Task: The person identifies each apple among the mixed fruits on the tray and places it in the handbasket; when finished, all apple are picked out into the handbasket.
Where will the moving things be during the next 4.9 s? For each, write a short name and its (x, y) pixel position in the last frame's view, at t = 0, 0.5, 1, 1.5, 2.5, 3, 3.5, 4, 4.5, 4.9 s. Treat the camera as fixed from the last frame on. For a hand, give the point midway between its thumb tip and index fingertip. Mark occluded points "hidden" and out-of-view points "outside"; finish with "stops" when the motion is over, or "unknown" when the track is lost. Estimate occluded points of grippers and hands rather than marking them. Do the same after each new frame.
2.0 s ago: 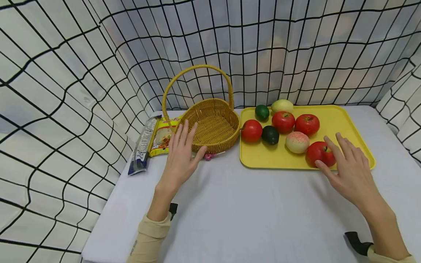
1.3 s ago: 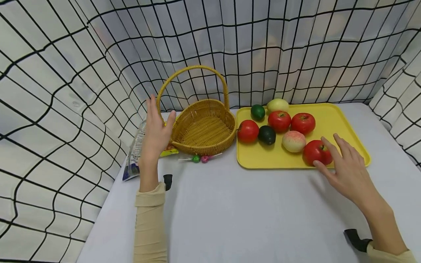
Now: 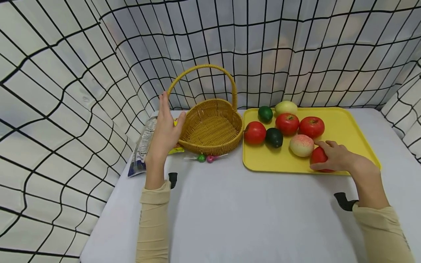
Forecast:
red apple: (322, 159) (326, 158) (348, 148) (346, 146) (242, 131) (216, 119) (208, 119) (202, 125) stops
right hand: (305, 155) (308, 156) (330, 145) (327, 143) (227, 133) (200, 121) (193, 119) (187, 125) stops

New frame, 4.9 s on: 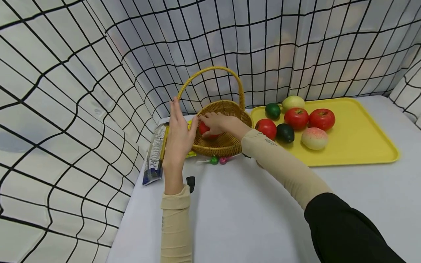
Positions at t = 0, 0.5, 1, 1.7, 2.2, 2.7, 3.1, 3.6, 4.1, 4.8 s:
red apple: (322, 120) (322, 120) (322, 120) (322, 120) (322, 120) (322, 120) (322, 120) (321, 120) (326, 118) (351, 92)
right hand: (192, 127) (206, 119) (267, 111) (326, 89) (339, 88) (320, 110) (309, 118) (309, 118) (313, 117) (340, 91)

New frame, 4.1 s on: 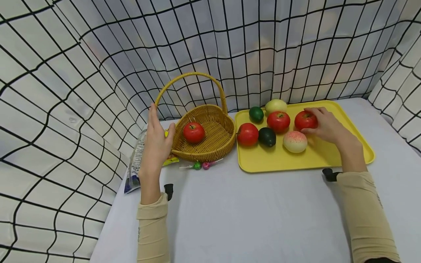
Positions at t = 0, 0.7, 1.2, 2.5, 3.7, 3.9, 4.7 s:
red apple: (306, 121) (325, 96) (351, 77) (201, 122) (204, 125) stops
right hand: (294, 120) (316, 96) (344, 78) (192, 123) (190, 122) (188, 120) (217, 113)

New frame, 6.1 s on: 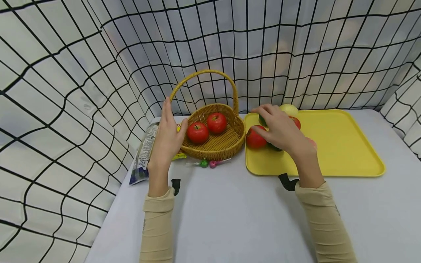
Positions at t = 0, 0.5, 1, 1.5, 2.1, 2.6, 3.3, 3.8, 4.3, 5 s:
red apple: (257, 137) (256, 137) (255, 136) (257, 139) (264, 129) (271, 122) (278, 112) (253, 110) (201, 109) (198, 124)
right hand: (244, 121) (241, 134) (240, 137) (244, 138) (250, 129) (258, 121) (264, 110) (241, 109) (189, 109) (187, 120)

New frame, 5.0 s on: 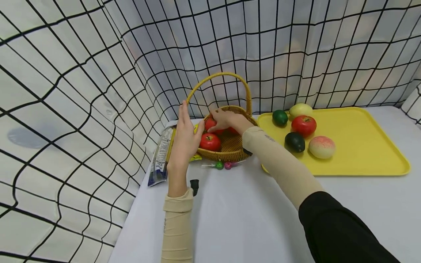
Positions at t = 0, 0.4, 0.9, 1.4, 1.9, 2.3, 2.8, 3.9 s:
right hand: (201, 122) (201, 121) (206, 116) (245, 120) (263, 122) (274, 117) (283, 114) (290, 113)

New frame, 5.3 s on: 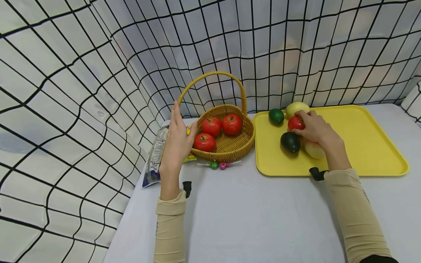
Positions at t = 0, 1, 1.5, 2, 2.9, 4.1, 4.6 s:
red apple: (297, 125) (316, 99) (314, 93) (263, 106) (216, 108) (227, 123) (228, 125)
right hand: (285, 122) (303, 96) (301, 93) (250, 108) (205, 108) (215, 118) (214, 118)

